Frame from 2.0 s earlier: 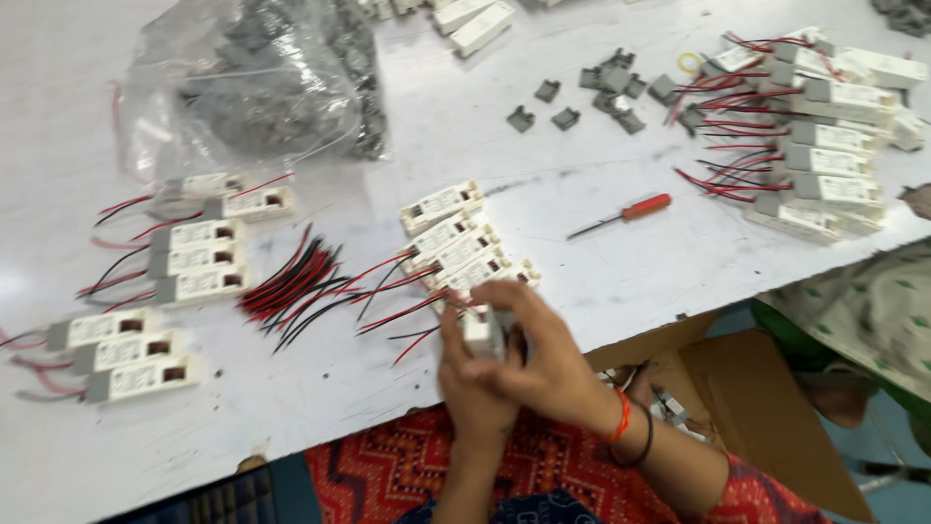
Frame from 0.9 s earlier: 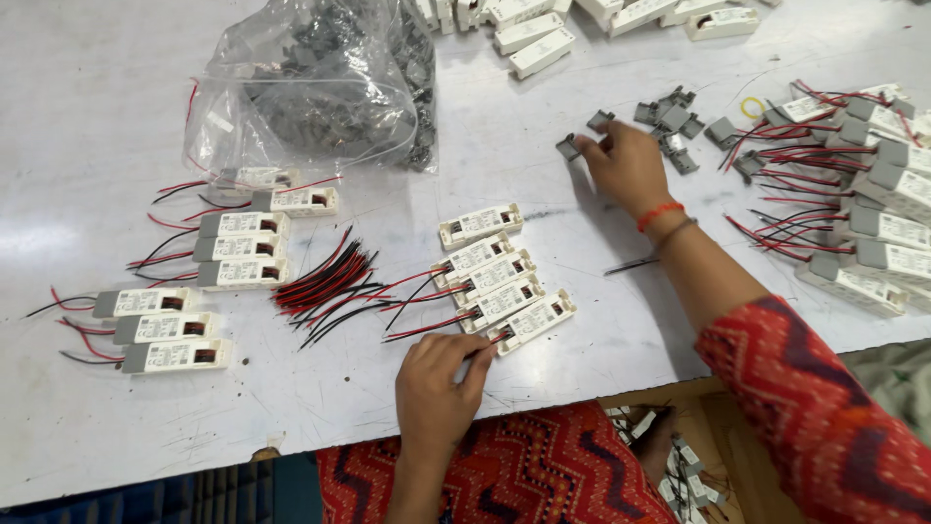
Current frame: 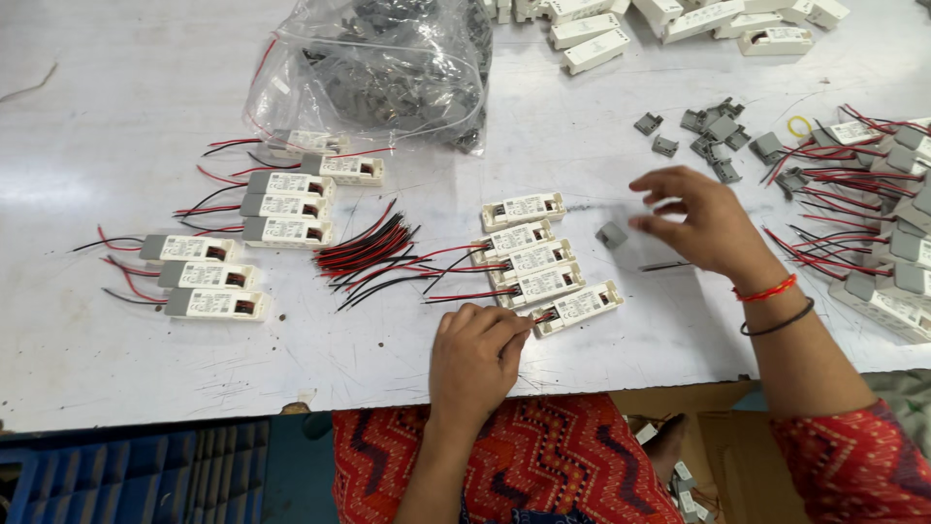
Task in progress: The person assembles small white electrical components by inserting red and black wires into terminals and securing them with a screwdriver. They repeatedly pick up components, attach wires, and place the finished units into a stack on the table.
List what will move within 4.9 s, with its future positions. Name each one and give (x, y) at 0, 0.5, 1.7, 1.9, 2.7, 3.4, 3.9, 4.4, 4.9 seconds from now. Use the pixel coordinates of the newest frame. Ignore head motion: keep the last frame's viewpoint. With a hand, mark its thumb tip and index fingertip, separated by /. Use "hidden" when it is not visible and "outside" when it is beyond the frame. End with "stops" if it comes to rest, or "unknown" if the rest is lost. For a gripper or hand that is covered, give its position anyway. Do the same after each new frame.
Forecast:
white LED driver with red and black wires: (576, 309) (577, 310) (559, 337) (561, 341) (564, 354) (593, 344) (751, 297) outside hidden
white LED driver with red and black wires: (538, 285) (538, 285) (538, 285) (538, 285) (538, 285) (538, 285) (538, 285) (558, 289) (576, 306)
small grey plastic end cap: (611, 234) (605, 244) (536, 341) (542, 343) (572, 338) (677, 310) (753, 290) outside hidden
left hand: (523, 332)/(526, 324) (526, 333)/(530, 328) (555, 360)/(539, 322) (552, 365)/(536, 328) (588, 380)/(527, 303) (581, 363)/(567, 305) (554, 344)/(541, 309) (510, 322)/(509, 313) (518, 327)/(520, 322)
right hand: (634, 224)/(632, 194) (602, 263)/(603, 232) (567, 382)/(555, 322) (561, 367)/(556, 319) (594, 336)/(575, 306) (683, 250)/(617, 298) (717, 326)/(752, 286) (868, 210)/(871, 197) (702, 225)/(712, 215)

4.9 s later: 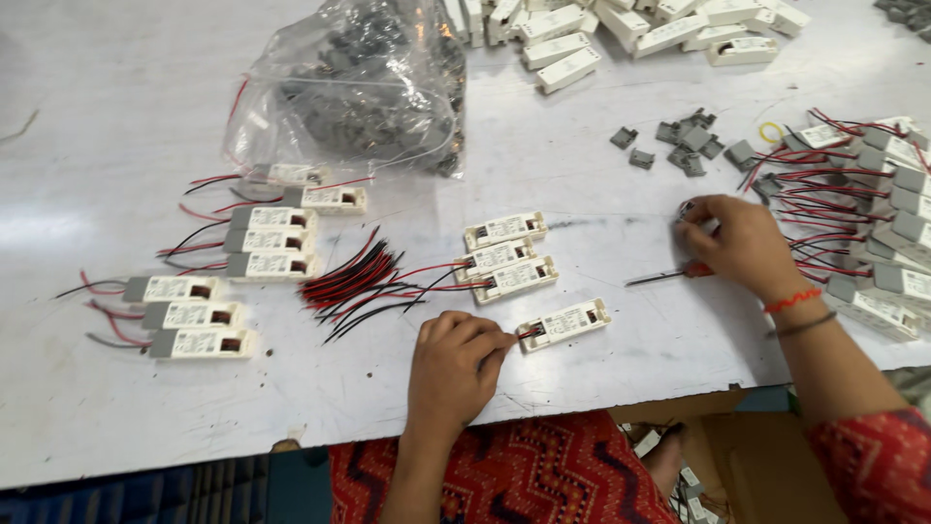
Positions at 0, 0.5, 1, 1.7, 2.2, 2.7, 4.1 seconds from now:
white LED driver with red and black wires: (563, 323) (546, 332) (547, 333) (547, 335) (543, 349) (546, 359) (562, 358)
small grey plastic end cap: (684, 221) (522, 337) (524, 335) (525, 337) (526, 351) (527, 362) hidden
left hand: (506, 348)/(508, 343) (498, 345)/(503, 337) (497, 346)/(503, 335) (498, 347)/(502, 337) (538, 371)/(519, 327) (528, 377)/(518, 347) (563, 383)/(540, 343)
right hand: (684, 232)/(694, 221) (537, 347)/(524, 334) (541, 354)/(529, 332) (542, 359)/(531, 337) (542, 374)/(532, 339) (545, 379)/(537, 337) (629, 245)/(587, 315)

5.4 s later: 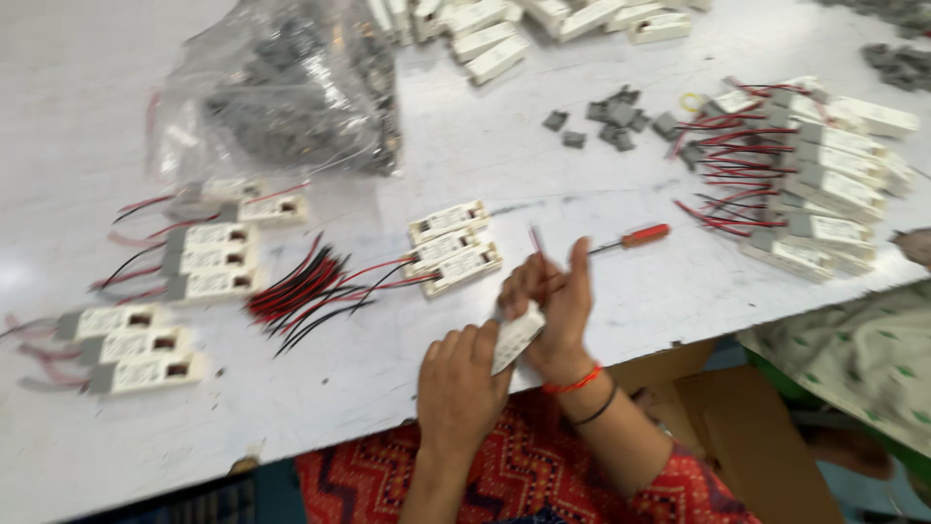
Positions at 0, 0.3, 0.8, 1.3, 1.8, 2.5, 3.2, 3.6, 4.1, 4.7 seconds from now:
white LED driver with red and black wires: (516, 338) (511, 337) (710, 275) (836, 153) hidden hidden hidden hidden hidden hidden
white LED driver with red and black wires: (463, 268) (463, 268) (463, 268) (466, 269) (501, 303) (517, 316) (517, 321) stops
small grey plastic end cap: hidden hidden (711, 267) (807, 144) hidden hidden hidden hidden hidden hidden
small grey plastic end cap: (573, 140) (573, 140) (573, 140) (573, 140) (574, 171) (555, 215) (560, 233) (557, 231) (540, 263) (489, 330)
left hand: (510, 360)/(494, 323) (503, 357)/(488, 323) (510, 354)/(495, 337) (429, 286)/(423, 279) (456, 326)/(455, 320) (457, 339)/(461, 331) stops
right hand: (588, 243)/(546, 297) (552, 241)/(532, 291) (679, 287)/(709, 269) (774, 191)/(780, 183) (578, 177)/(585, 167) (549, 217)/(576, 201) (582, 241)/(566, 231) (570, 248)/(567, 232) (532, 265)/(539, 252) (499, 351)/(480, 319)

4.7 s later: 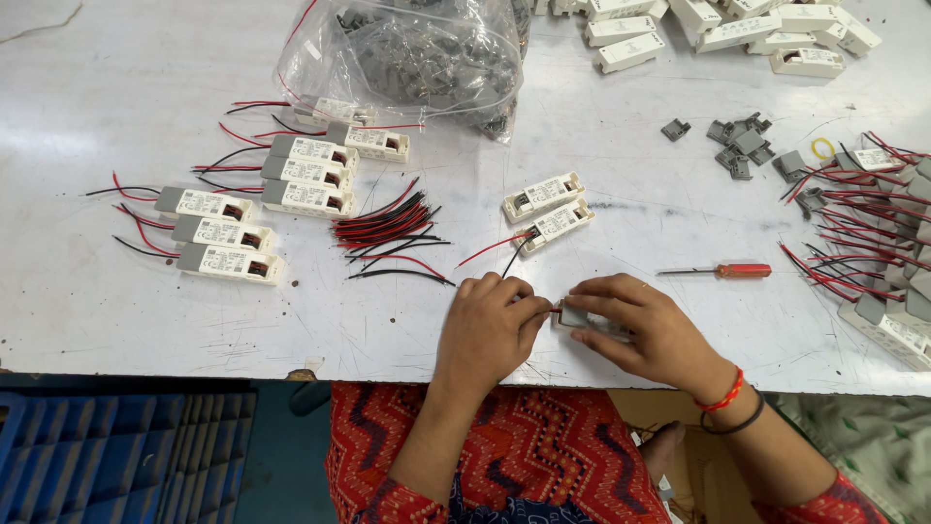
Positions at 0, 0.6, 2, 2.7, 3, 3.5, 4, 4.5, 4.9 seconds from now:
white LED driver with red and black wires: (596, 319) (598, 316) (603, 322) (606, 317) (602, 328) (605, 325) (598, 303) outside outside
small grey plastic end cap: (573, 314) (573, 315) (582, 324) hidden hidden hidden hidden outside hidden
left hand: (545, 315)/(545, 308) (545, 320)/(544, 315) (549, 335)/(533, 333) (618, 333)/(588, 283) (614, 342)/(572, 351) (612, 338)/(569, 354) (600, 326)/(581, 320) (593, 327)/(589, 322) (537, 266)/(525, 253)
right hand: (580, 337)/(569, 301) (583, 336)/(573, 311) (613, 238)/(592, 271) (731, 229)/(654, 285) (744, 250)/(652, 291) (682, 214)/(642, 276) (660, 252)/(606, 269) outside outside

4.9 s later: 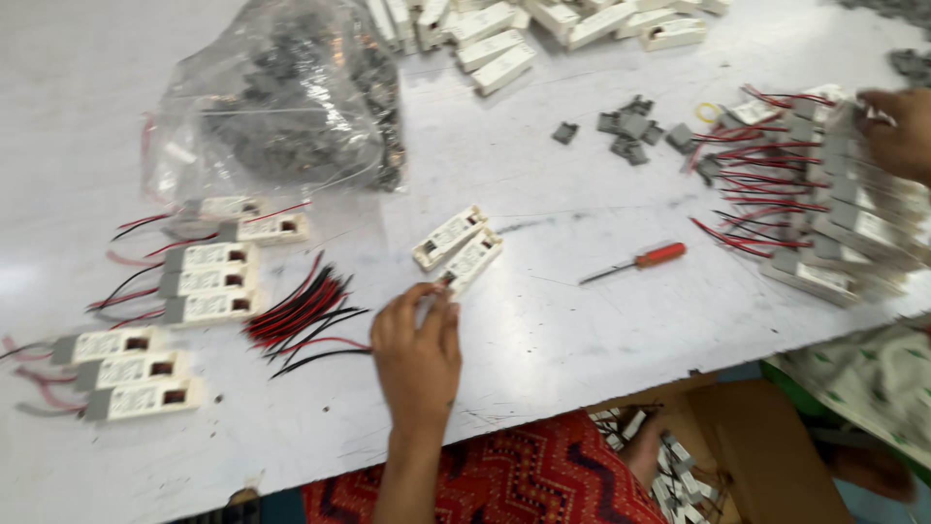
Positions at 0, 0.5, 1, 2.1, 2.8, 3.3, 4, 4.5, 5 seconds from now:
white LED driver with red and black wires: (468, 263) (491, 276) (524, 313) (527, 326) (530, 332) (533, 322) (536, 326) (506, 332) (506, 350)
small grey plastic end cap: (564, 132) (564, 132) (553, 170) (488, 338) (498, 344) (502, 343) hidden hidden hidden
left hand: (453, 309)/(440, 298) (458, 314)/(453, 306) (472, 330)/(472, 325) (476, 346)/(476, 341) (481, 353)/(476, 353) (489, 371)/(481, 360) (487, 378)/(478, 365) (479, 381)/(439, 322) (499, 383)/(492, 357)
right hand: (834, 124)/(849, 101) (606, 146)/(603, 131) (559, 183)/(567, 163) (502, 356)/(486, 332) (511, 362)/(494, 331) (669, 242)/(573, 256) (511, 267)/(490, 311) (526, 276)/(489, 315) (594, 244)/(538, 307)

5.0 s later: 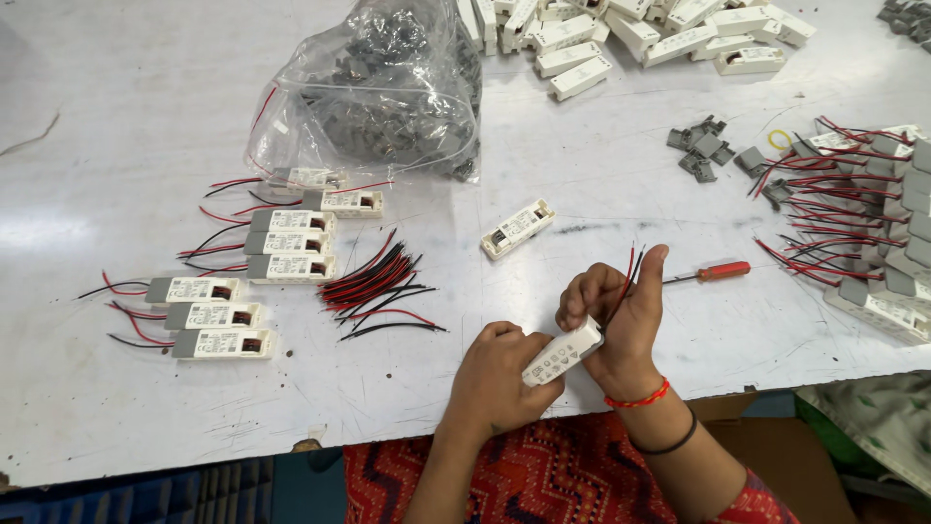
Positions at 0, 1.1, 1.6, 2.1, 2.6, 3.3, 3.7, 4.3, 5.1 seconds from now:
white LED driver with red and black wires: (563, 352) (530, 327) outside outside outside outside outside outside hidden
small grey plastic end cap: hidden (544, 304) outside (925, 137) (925, 137) (925, 137) (925, 137) (925, 137) hidden
left hand: (555, 383)/(549, 358) (537, 358)/(525, 327) (554, 355)/(540, 341) (680, 349)/(671, 338) outside outside (618, 370)/(612, 353) (549, 318)/(539, 319) (550, 323)/(541, 326)
right hand: (671, 256)/(605, 312) (592, 284)/(562, 279) outside outside (798, 29)/(812, 32) (692, 137)/(701, 137) (761, 198)/(772, 190) (717, 126)/(731, 114) (612, 101)/(628, 72)

